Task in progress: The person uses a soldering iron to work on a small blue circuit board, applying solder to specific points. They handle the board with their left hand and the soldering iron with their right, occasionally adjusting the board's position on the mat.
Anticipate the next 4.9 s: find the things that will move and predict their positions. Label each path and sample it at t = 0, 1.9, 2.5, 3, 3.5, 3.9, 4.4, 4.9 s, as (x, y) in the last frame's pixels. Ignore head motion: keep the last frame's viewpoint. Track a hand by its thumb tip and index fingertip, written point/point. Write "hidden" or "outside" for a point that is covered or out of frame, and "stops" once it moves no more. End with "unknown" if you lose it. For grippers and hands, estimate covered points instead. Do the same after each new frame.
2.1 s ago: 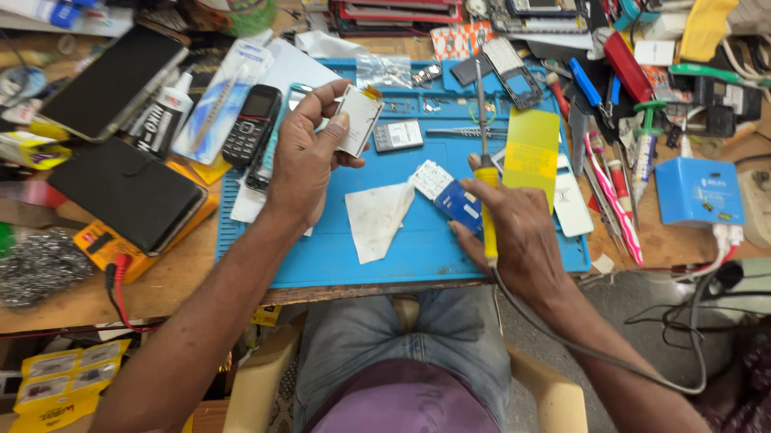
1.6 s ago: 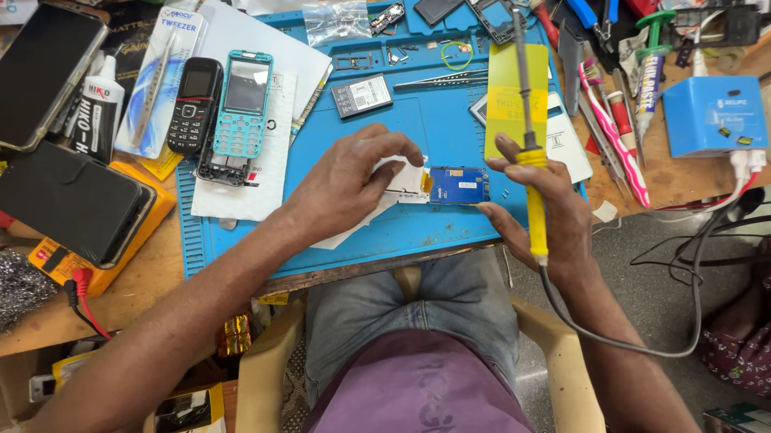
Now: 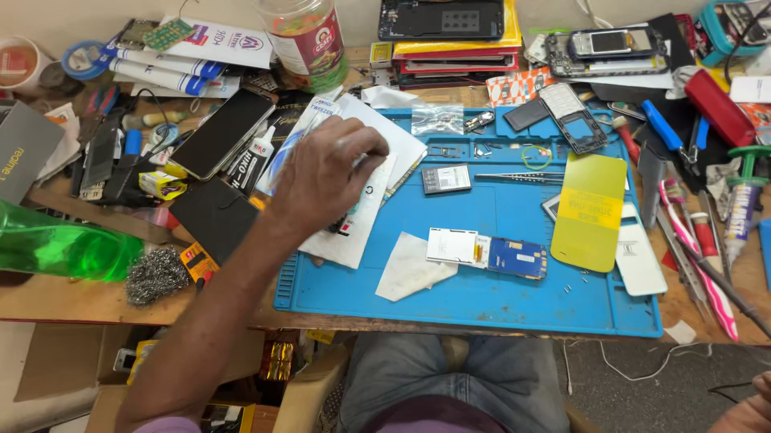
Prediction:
yellow-handled soldering iron: hidden (755, 419) (575, 359) (583, 324) (569, 313) (544, 278) (594, 363) (550, 344)
solder wire wound on a card strip: (407, 173) (373, 230) (423, 306) (446, 325) (443, 305) (459, 320) (425, 299) (417, 303)
left hand: (394, 167)/(397, 155) (388, 229)/(395, 214) (432, 269)/(427, 264) (457, 286)/(458, 265) (459, 270)/(452, 250) (467, 285)/(462, 265) (442, 266)/(440, 249) (441, 272)/(442, 255)

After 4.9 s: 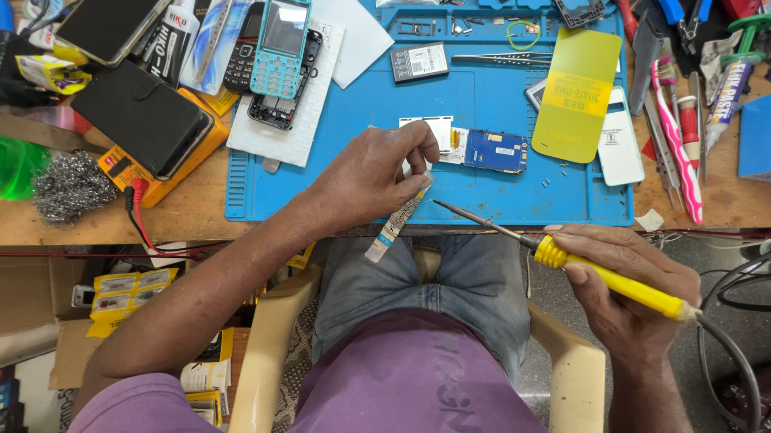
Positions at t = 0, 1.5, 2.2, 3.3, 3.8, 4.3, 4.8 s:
yellow-handled soldering iron: (554, 253) (698, 226) (710, 224) (610, 231) (593, 228) (589, 224) (587, 222)
small blue circuit board: (484, 149) (484, 149) (507, 141) (504, 125) (500, 122) stops
small white LCD screen with orange flex cable: (430, 132) (430, 132) (457, 141) hidden hidden hidden hidden
solder wire wound on a card strip: (399, 218) (330, 131) (350, 123) stops
left hand: (427, 180)/(427, 159) (367, 90)/(368, 69) (472, 164)/(489, 118) (469, 154)/(489, 101) stops
right hand: (565, 255)/(569, 232) (726, 261)/(703, 235) (763, 225)/(719, 221) (631, 250)/(629, 229) (610, 246)/(613, 225) (603, 241)/(608, 220) (603, 240)/(606, 219)

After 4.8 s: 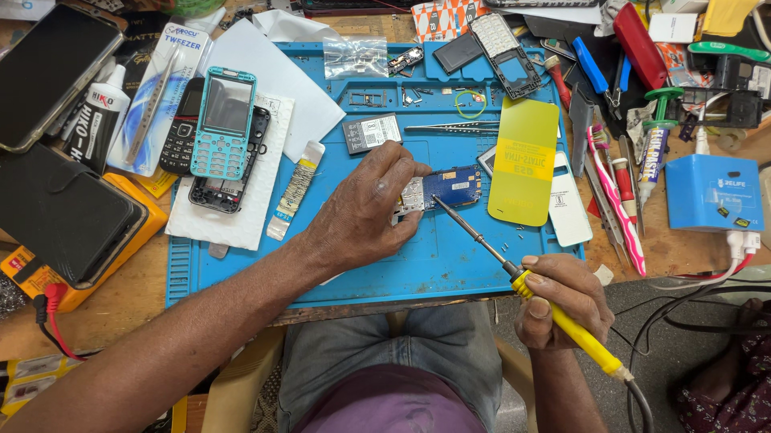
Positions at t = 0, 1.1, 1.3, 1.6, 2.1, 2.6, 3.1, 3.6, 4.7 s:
yellow-handled soldering iron: (525, 283) (526, 284) (526, 285) (557, 279) (550, 238) (532, 232) (534, 229) stops
small blue circuit board: (440, 190) (439, 188) (438, 187) (438, 178) (435, 163) stops
left hand: (416, 216)/(428, 170) (416, 214)/(426, 169) (416, 213)/(425, 169) (412, 202)/(423, 162) (410, 187)/(418, 147) stops
right hand: (540, 301)/(541, 279) (542, 300)/(540, 279) (542, 302)/(541, 280) (583, 294)/(578, 272) (568, 241)/(561, 220) (545, 234)/(537, 219) (547, 231)/(539, 216) (547, 230)/(539, 214) (553, 229)/(545, 213)

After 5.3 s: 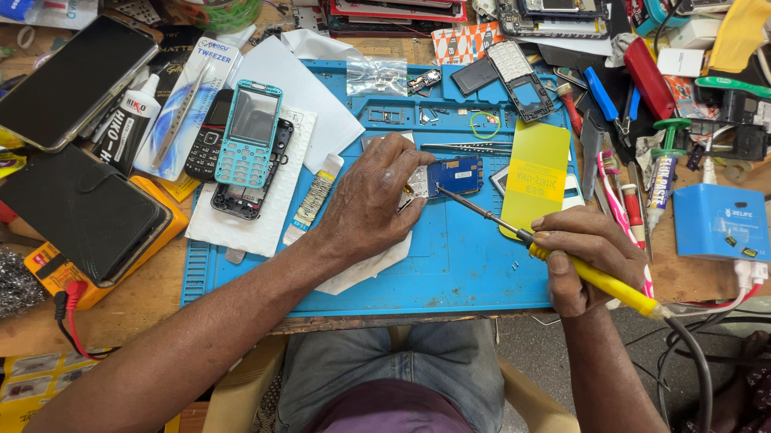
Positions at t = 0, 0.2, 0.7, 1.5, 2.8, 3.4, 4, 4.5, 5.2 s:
yellow-handled soldering iron: (541, 248) (542, 248) (545, 249) (539, 248) (540, 246) (581, 240) (587, 244) (590, 236) (594, 247)
small blue circuit board: (445, 177) (445, 178) (445, 178) (444, 178) (444, 179) (451, 215) stops
small white LCD screen with orange flex cable: hidden hidden hidden hidden hidden (401, 216) (401, 214) (420, 207) (415, 205)
left hand: (421, 201)/(430, 163) (422, 202)/(431, 164) (421, 203)/(430, 163) (419, 203)/(430, 162) (420, 204)/(430, 164) (424, 242)/(438, 183) (410, 235)/(424, 201) (421, 232)/(439, 216) (409, 232)/(432, 218)
right hand: (556, 251)/(549, 235) (558, 251)/(550, 235) (558, 251)/(550, 235) (555, 248)/(548, 234) (557, 248)/(551, 234) (603, 247)/(595, 229) (611, 248)/(601, 230) (616, 243)/(607, 225) (618, 252)/(619, 238)

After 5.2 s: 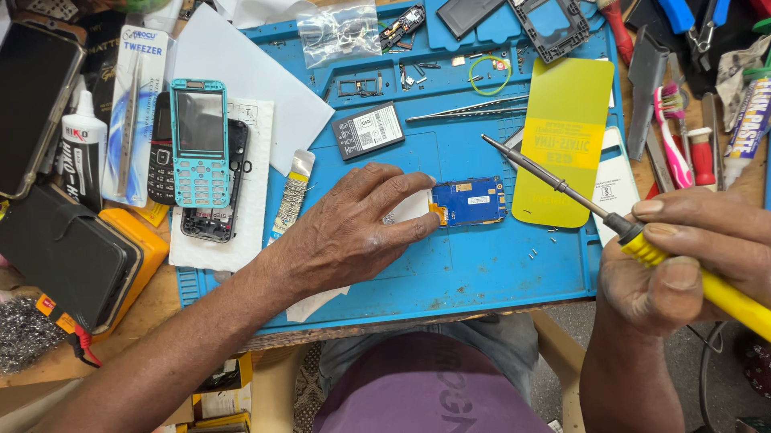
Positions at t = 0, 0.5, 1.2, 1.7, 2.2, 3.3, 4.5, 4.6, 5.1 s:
yellow-handled soldering iron: (646, 247) (645, 249) (576, 206) (498, 190) stops
right hand: (680, 260)/(684, 232) (680, 260)/(682, 232) (549, 233)/(560, 198) (482, 240)/(478, 199) stops

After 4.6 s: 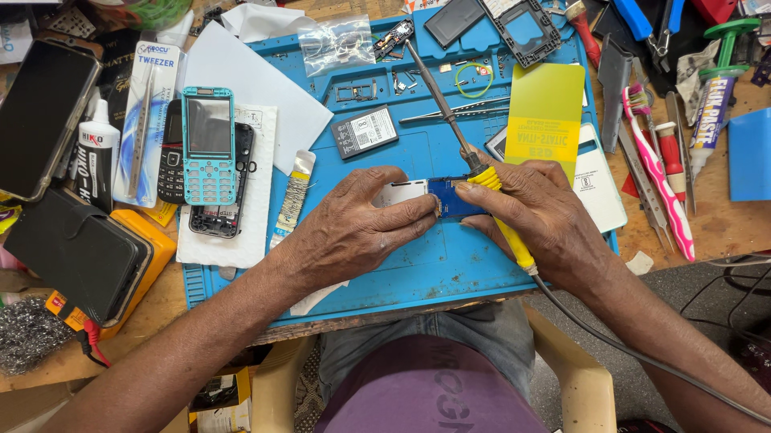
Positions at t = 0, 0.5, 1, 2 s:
yellow-handled soldering iron: (484, 180) (482, 181) (490, 175) (596, 253)
right hand: (472, 231)/(464, 188) (471, 231)/(462, 189) (479, 231)/(483, 189) (612, 247)/(599, 224)

